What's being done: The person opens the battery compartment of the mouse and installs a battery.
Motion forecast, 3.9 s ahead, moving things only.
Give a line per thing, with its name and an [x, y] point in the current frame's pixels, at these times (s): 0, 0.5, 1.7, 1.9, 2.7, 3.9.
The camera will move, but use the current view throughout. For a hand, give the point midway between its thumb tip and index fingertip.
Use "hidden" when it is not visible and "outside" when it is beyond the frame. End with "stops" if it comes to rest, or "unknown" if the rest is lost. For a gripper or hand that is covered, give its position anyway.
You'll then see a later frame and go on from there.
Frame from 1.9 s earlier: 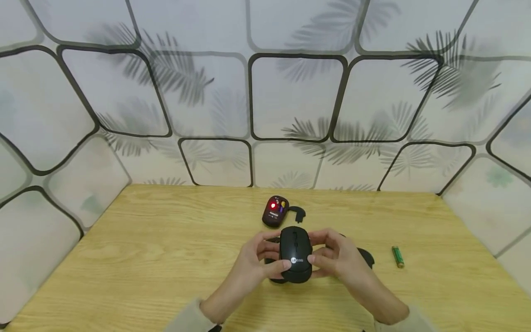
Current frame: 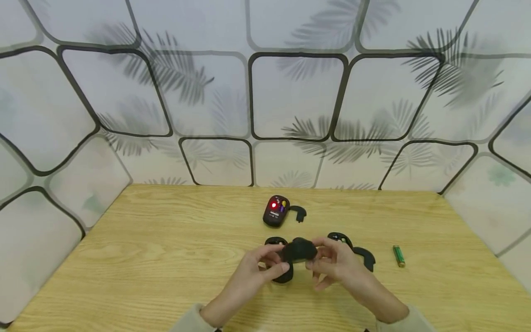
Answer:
black wireless mouse: [299, 251] [297, 269] stops
black curved battery cover: hidden [299, 245] [300, 252] [300, 249] [308, 228] [346, 191]
right hand: [303, 256] [300, 250] [296, 255] [296, 254] [308, 231] [348, 191]

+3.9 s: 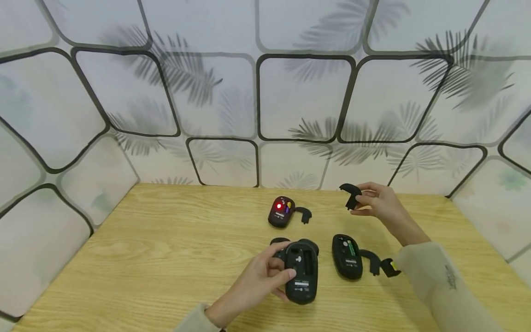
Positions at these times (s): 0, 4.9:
black curved battery cover: [352, 193] [348, 213]

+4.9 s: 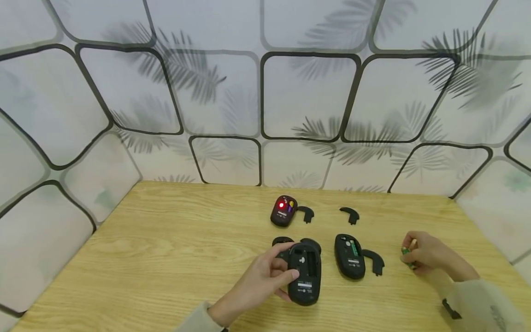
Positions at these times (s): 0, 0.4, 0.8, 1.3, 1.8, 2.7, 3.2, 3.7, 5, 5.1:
green AA battery: hidden hidden [397, 239] [387, 235] [369, 234] [341, 238] [326, 246] [315, 255] [308, 263] [308, 263]

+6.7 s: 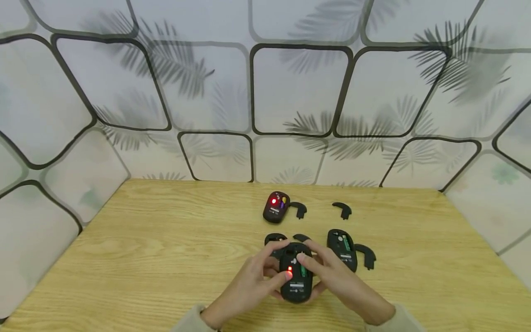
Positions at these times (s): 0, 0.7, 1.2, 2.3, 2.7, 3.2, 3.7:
black wireless mouse: [296, 273] [304, 259] [315, 232] [324, 208] [327, 205] [331, 208] hidden
green AA battery: [303, 266] [311, 252] [321, 224] [328, 201] [332, 199] [335, 202] hidden
left hand: [292, 257] [299, 243] [309, 218] [316, 201] [318, 201] [324, 205] unknown
right hand: [293, 248] [301, 238] [312, 217] [329, 202] [333, 202] [337, 204] unknown

